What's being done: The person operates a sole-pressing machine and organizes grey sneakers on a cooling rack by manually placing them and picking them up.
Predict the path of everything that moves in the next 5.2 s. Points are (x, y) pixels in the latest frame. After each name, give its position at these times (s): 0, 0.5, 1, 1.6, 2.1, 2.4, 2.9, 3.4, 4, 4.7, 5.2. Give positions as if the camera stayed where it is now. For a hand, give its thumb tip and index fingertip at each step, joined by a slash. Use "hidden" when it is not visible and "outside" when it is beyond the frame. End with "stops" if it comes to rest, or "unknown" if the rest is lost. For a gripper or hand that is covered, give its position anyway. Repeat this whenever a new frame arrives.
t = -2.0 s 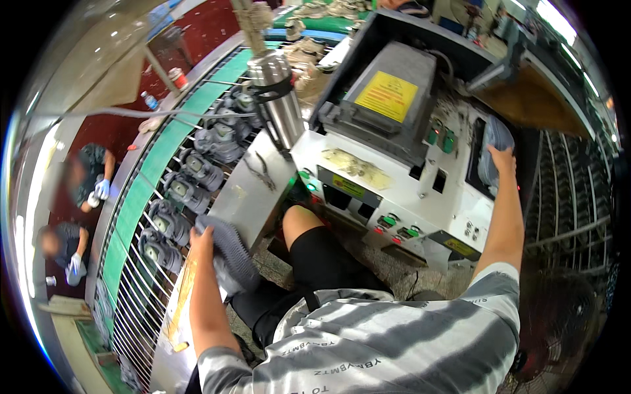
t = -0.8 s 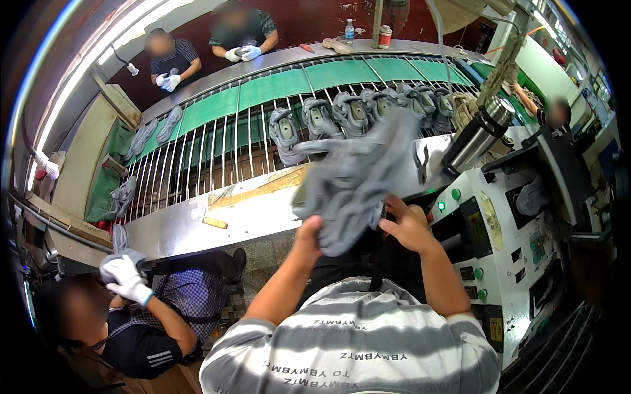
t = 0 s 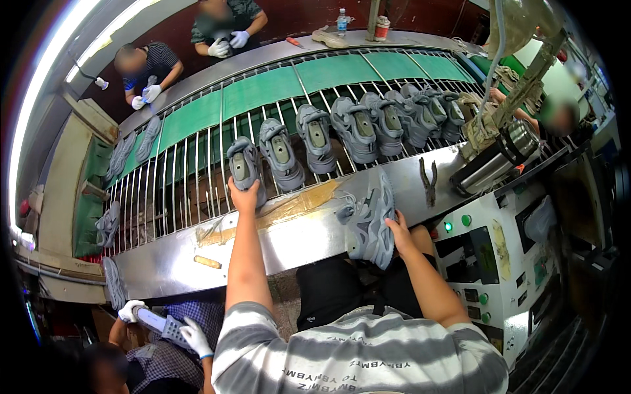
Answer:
grey sneaker: (246, 171) (266, 168) stops
grey sneaker: (372, 219) (368, 217) (487, 295) (560, 309) (551, 303) (553, 308) (553, 308) hidden hidden hidden hidden
grey sneaker: (539, 219) (539, 219) (539, 219) (539, 219) (539, 219) (539, 219) (539, 219) (540, 215) (550, 252) (291, 234) (241, 208)
left hand: (257, 182)/(233, 178) (308, 232)/(298, 220) (302, 235)/(297, 224) (308, 233)/(300, 228) (354, 236)/(349, 230) (457, 315)/(455, 312) (437, 275)/(435, 273) (311, 234)/(310, 236) (320, 234)/(319, 233) (279, 270)/(269, 250) (253, 222)/(229, 222)
right hand: (387, 219)/(393, 210) (381, 214)/(388, 202) (486, 302)/(479, 287) (567, 303)/(573, 307) (551, 297)/(557, 303) (502, 364)/(498, 365) (464, 333)/(465, 333) (536, 205)/(553, 216) (534, 249)/(545, 260) (336, 266)/(331, 246) (347, 220)/(349, 229)

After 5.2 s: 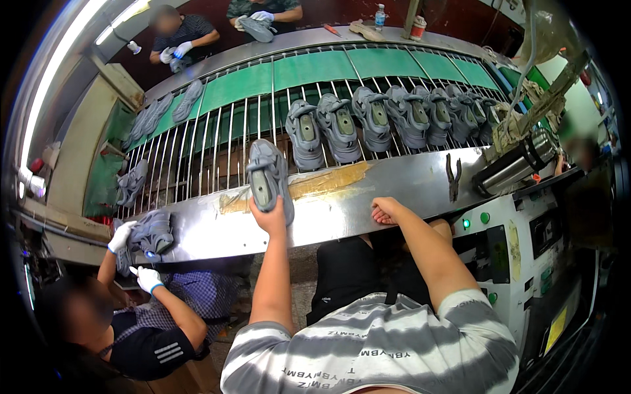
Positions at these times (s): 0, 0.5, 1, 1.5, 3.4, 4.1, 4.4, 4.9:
grey sneaker: (269, 181) (264, 139) (283, 141) stops
left hand: (279, 196)/(253, 195) (267, 152)/(244, 152) (343, 183)/(331, 176) (370, 203)/(367, 197) (365, 204)/(363, 198) (363, 204)/(360, 198) (360, 204)/(357, 197) (357, 214)/(355, 205)
right hand: (372, 205)/(373, 215) (371, 205)/(371, 219) (368, 205)/(367, 215) (541, 224)/(542, 224) (515, 300)/(516, 301) (512, 302)/(515, 301) (530, 309)/(536, 306) (554, 312)/(560, 327)

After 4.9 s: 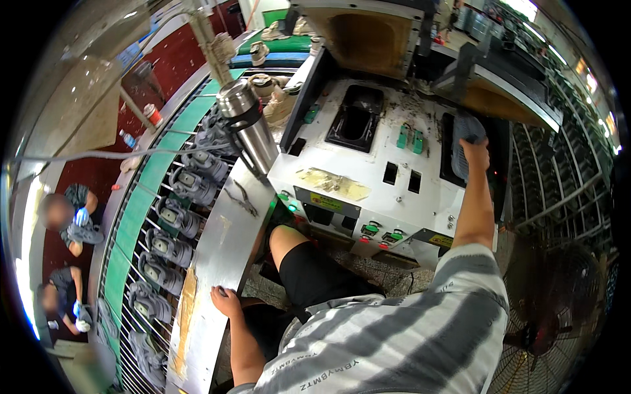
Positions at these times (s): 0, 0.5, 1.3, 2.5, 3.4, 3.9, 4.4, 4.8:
grey sneaker: (467, 144) (480, 173) (188, 351) (149, 315) stops
grey sneaker: (147, 357) (147, 357) (147, 357) (152, 349) (208, 370) (266, 303) (459, 188) (469, 139)
left hand: (225, 290)/(219, 287) (259, 282)/(252, 277) (209, 357)/(201, 367) (167, 353)/(174, 362) outside (251, 336)/(233, 328) (283, 273)/(278, 277) (267, 295)/(266, 299)
right hand: (462, 141)/(487, 137) (469, 191)/(486, 183) (220, 332)/(213, 329) (213, 309)/(213, 307) (211, 334)/(222, 342) (288, 275)/(263, 280) (475, 198)/(480, 174) (466, 128)/(483, 118)

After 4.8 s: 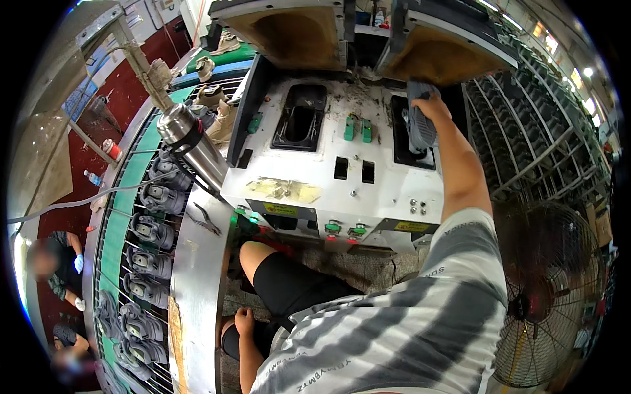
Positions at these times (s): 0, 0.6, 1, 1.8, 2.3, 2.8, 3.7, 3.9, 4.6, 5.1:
grey sneaker: (107, 315) (107, 315) (107, 315) (107, 315) (107, 315) (108, 345) (159, 349) (173, 280) (320, 96) (303, 101)
left hand: (249, 309)/(249, 313) (318, 262)/(315, 265) (358, 244)/(358, 247) (185, 362)/(183, 361) (151, 348)/(134, 353) (133, 347)/(127, 354) (200, 376)/(194, 349) (183, 321)/(186, 282) (212, 317)/(215, 319) (220, 287)/(217, 284)
right hand: (417, 106)/(435, 94) (436, 195)/(442, 190) (437, 246)/(435, 250) (204, 324)/(200, 320) (198, 332)/(199, 329) (197, 334)/(198, 332) (200, 335)/(194, 301) (209, 285)/(217, 231) (308, 84)/(331, 72) (297, 131)/(318, 110)

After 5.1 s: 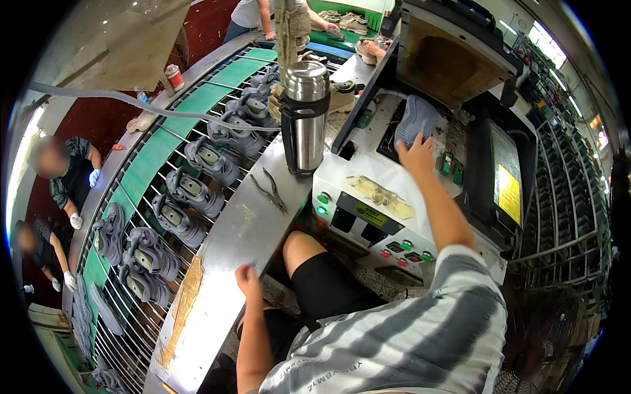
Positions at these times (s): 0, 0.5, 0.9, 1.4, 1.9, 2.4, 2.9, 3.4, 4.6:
grey sneaker: (109, 233) (109, 233) (109, 233) (109, 233) (118, 225) (118, 231) (132, 328) (201, 346) (237, 249)
left hand: (256, 267)/(253, 263) (319, 226)/(323, 220) (199, 305)/(200, 300) (114, 264)/(113, 264) (112, 233)/(100, 235) (115, 234)/(108, 241) (128, 337)/(130, 339) (196, 365)/(201, 353) (199, 318)/(202, 315)
right hand: (402, 147)/(426, 136) (349, 293)/(349, 291) (229, 277)/(227, 272) (195, 280)/(193, 273) (193, 281)/(189, 275) (195, 282)/(195, 278) (192, 281)/(193, 278) (208, 279)/(205, 275) (486, 174)/(505, 175)

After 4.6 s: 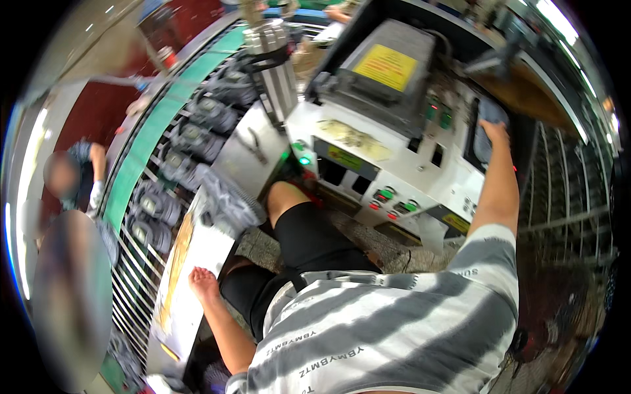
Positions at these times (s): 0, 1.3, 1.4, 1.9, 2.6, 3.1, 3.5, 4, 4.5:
grey sneaker: (490, 131) (166, 301) (163, 296) (143, 244) (149, 243) stops
grey sneaker: (229, 201) (238, 192) (245, 189) (250, 189) (337, 202) (513, 154) (489, 133) (491, 138) (491, 138)
left hand: (192, 268)/(195, 266) (185, 314)/(180, 319) (182, 305)/(173, 311) (156, 249)/(147, 259) (204, 255)/(196, 253) (213, 242)/(204, 240) (220, 248)/(213, 244) (400, 224)/(398, 223) (267, 215)/(269, 215)
right hand: (482, 122)/(504, 125) (232, 188)/(228, 166) (239, 184)/(238, 160) (242, 183)/(245, 171) (359, 201)/(327, 197) (522, 154)/(536, 144) (487, 121)/(504, 117) (484, 245)/(481, 249) (376, 261)/(378, 258)

